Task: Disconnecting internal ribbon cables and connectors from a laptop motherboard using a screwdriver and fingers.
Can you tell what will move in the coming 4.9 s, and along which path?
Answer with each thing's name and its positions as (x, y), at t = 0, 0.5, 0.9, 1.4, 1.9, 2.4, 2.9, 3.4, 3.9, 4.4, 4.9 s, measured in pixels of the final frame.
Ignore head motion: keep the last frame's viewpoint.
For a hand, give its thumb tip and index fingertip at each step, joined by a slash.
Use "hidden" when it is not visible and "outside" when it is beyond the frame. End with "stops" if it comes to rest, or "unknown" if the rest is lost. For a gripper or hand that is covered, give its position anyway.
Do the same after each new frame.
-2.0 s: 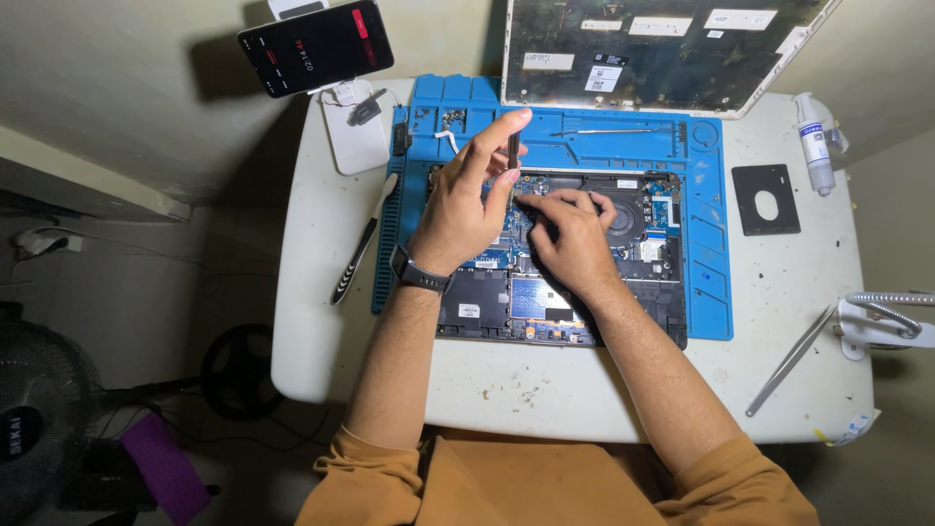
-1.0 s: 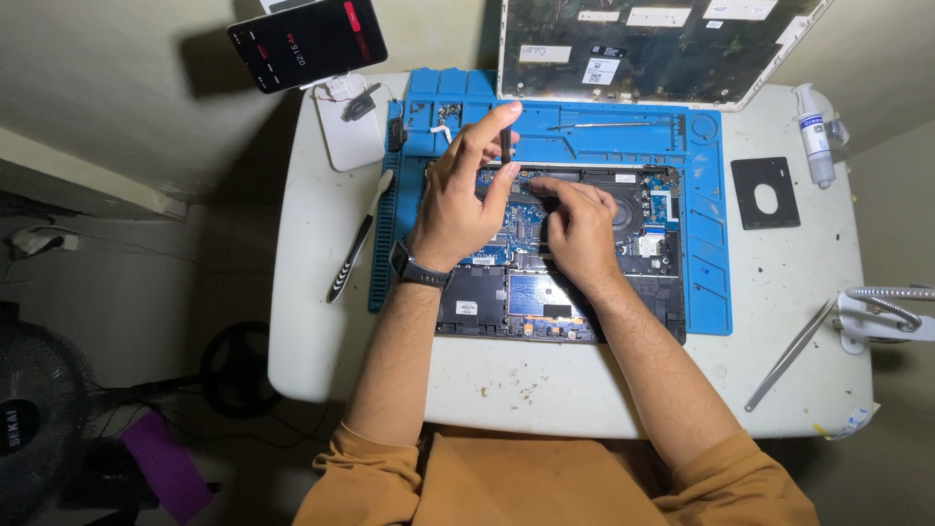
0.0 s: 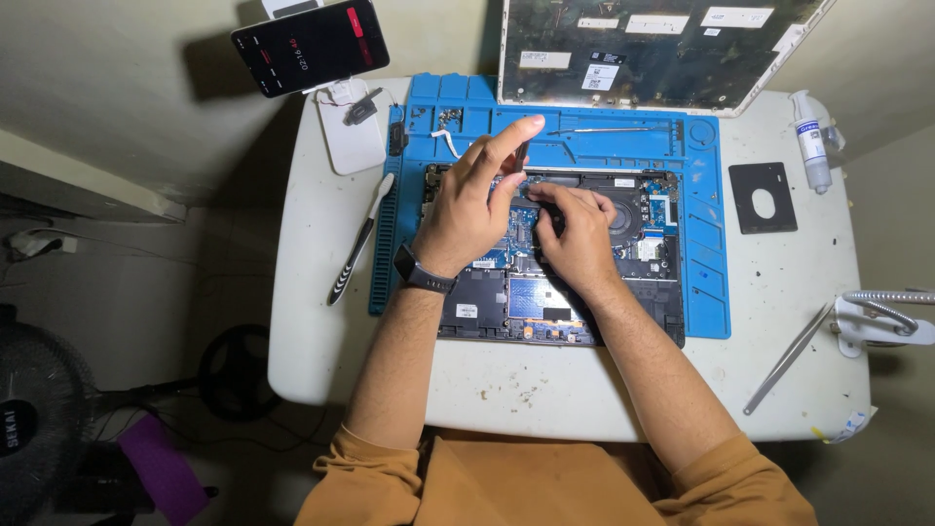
black precision screwdriver with blue cap: (519, 159) (516, 154) (514, 155) (513, 154) (511, 154) (516, 158) (522, 161) (515, 156) (510, 152) (503, 150) (455, 152)
left hand: (520, 170)/(531, 112) (520, 167)/(527, 109) (516, 170)/(523, 110) (517, 168)/(519, 111) (515, 169)/(517, 111) (523, 173)/(523, 115) (526, 177)/(537, 118) (517, 172)/(524, 114) (513, 170)/(514, 107) (509, 168)/(502, 105) (470, 154)/(412, 102)

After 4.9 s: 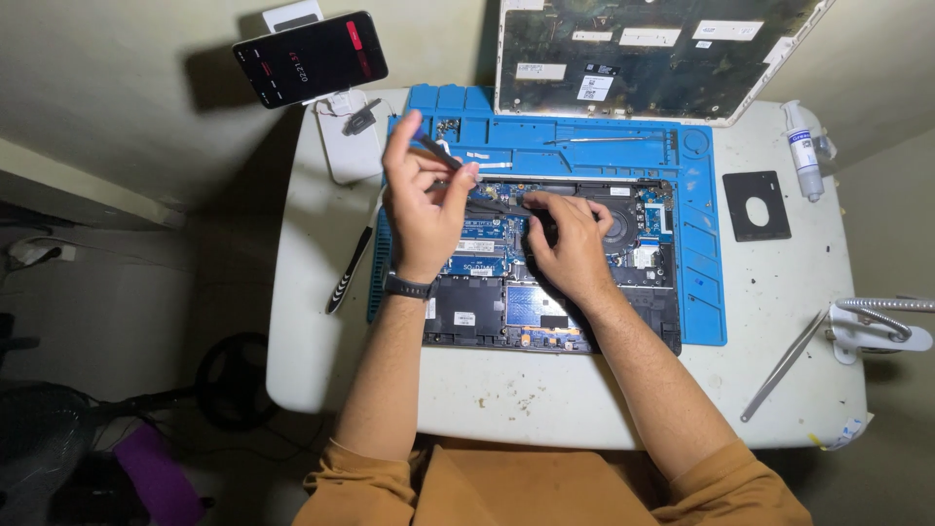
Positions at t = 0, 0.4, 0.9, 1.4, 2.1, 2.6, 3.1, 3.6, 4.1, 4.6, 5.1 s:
black precision screwdriver with blue cap: (451, 162) (416, 160) (425, 160) (469, 172) (467, 170) (403, 165) (409, 167) (449, 171) (449, 167) (450, 166) (458, 174)
left hand: (467, 164)/(409, 114) (434, 153)/(352, 125) (446, 157)/(365, 124) (490, 182)/(419, 132) (489, 183)/(419, 130) (416, 167)/(359, 121) (419, 173)/(379, 123) (454, 182)/(452, 135) (461, 176)/(456, 125) (462, 179)/(457, 122) (464, 181)/(467, 134)
right hand: (534, 221)/(524, 203) (523, 219)/(531, 204) (534, 208)/(536, 207) (532, 212)/(535, 210) (524, 216)/(534, 207) (515, 227)/(518, 210) (514, 233)/(515, 214) stops

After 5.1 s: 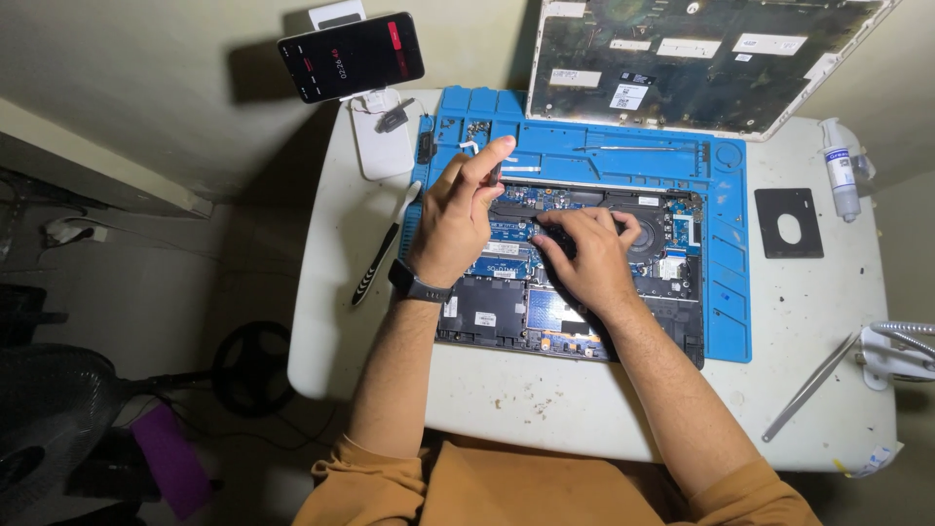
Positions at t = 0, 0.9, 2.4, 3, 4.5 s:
left hand: (498, 183)/(506, 136) (490, 180)/(495, 125) (488, 178)/(492, 123) (488, 180)/(494, 128) (484, 180)/(485, 128)

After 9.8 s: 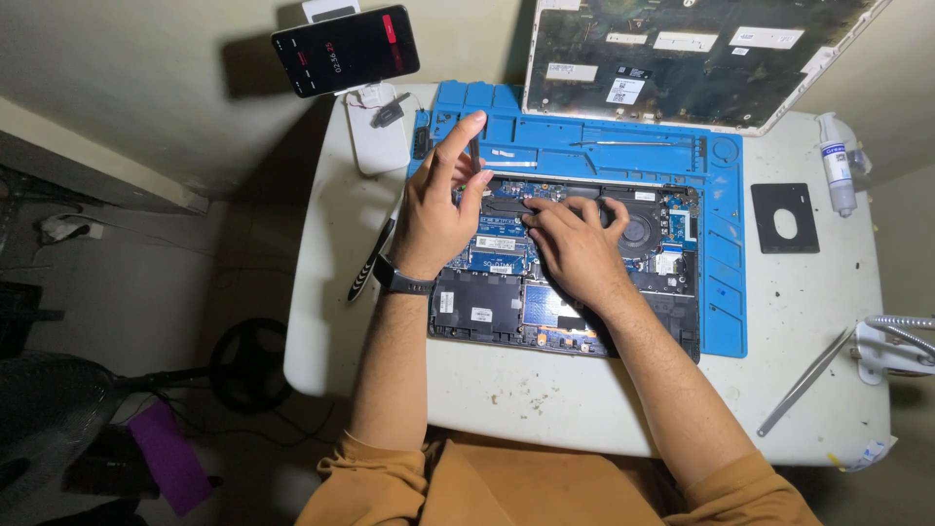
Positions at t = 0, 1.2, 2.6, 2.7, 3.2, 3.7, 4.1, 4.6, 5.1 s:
right hand: (532, 229)/(533, 229) (535, 232)/(533, 228) (551, 225)/(541, 207) (566, 220)/(551, 201) (592, 212)/(575, 198) (584, 213)/(570, 200) (581, 215)/(569, 201) stops

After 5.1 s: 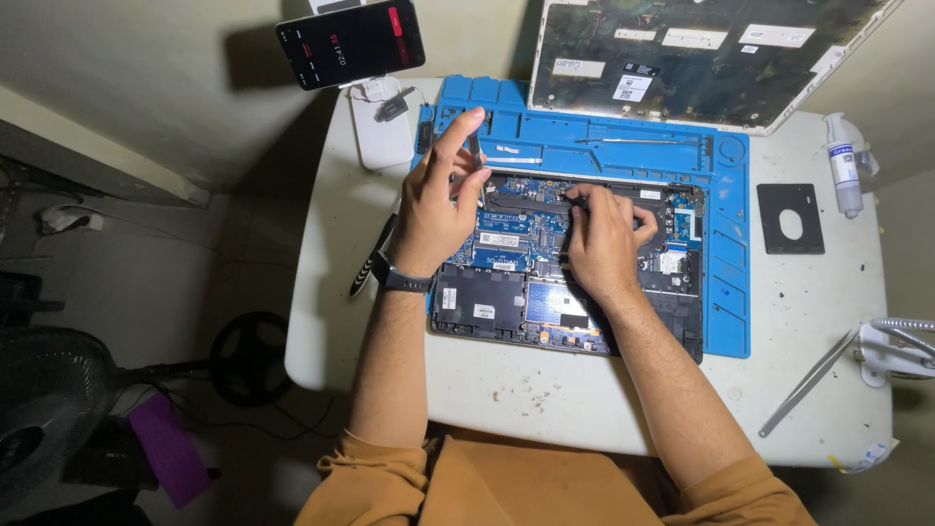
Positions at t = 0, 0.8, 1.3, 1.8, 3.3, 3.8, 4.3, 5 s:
black precision screwdriver with blue cap: (476, 153) (447, 153) (462, 161) (463, 156) (508, 177) (492, 167) (568, 153) (575, 157)
left hand: (482, 168)/(473, 110) (459, 144)/(377, 112) (477, 152)/(395, 125) (474, 155)/(395, 123) (524, 187)/(461, 142) (503, 173)/(442, 127) (571, 164)/(562, 94) (576, 173)/(580, 106)
right hand: (581, 213)/(572, 197) (552, 219)/(565, 206) (564, 212)/(565, 209) (583, 203)/(592, 200) (562, 210)/(569, 200) (647, 177)/(661, 169) (625, 216)/(615, 229) (597, 246)/(568, 223)

